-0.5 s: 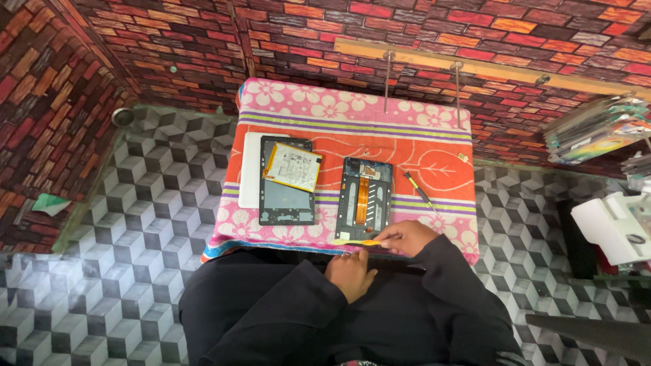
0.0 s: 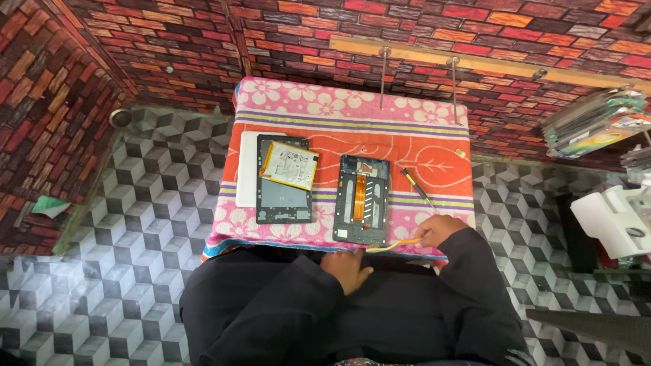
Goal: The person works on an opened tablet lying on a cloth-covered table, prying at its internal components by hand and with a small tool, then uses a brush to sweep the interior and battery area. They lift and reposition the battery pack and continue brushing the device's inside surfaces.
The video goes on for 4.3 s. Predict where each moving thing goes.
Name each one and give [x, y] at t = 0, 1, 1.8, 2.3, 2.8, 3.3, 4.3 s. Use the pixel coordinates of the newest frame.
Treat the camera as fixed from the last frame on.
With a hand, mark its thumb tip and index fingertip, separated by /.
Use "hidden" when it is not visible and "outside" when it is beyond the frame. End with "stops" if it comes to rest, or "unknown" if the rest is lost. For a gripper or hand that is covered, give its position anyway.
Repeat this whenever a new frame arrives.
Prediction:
yellow toothbrush: [394, 245] [373, 245] [382, 250] [364, 246] [376, 247] [402, 251] [373, 245]
left hand: [374, 271]/[360, 252] [333, 229]/[338, 226] [331, 234]/[335, 231] stops
right hand: [413, 246]/[413, 238] [392, 253]/[396, 247] [398, 262]/[404, 257] [381, 255]/[385, 245] [394, 255]/[399, 250] [422, 259]/[426, 255] [390, 252]/[394, 247]

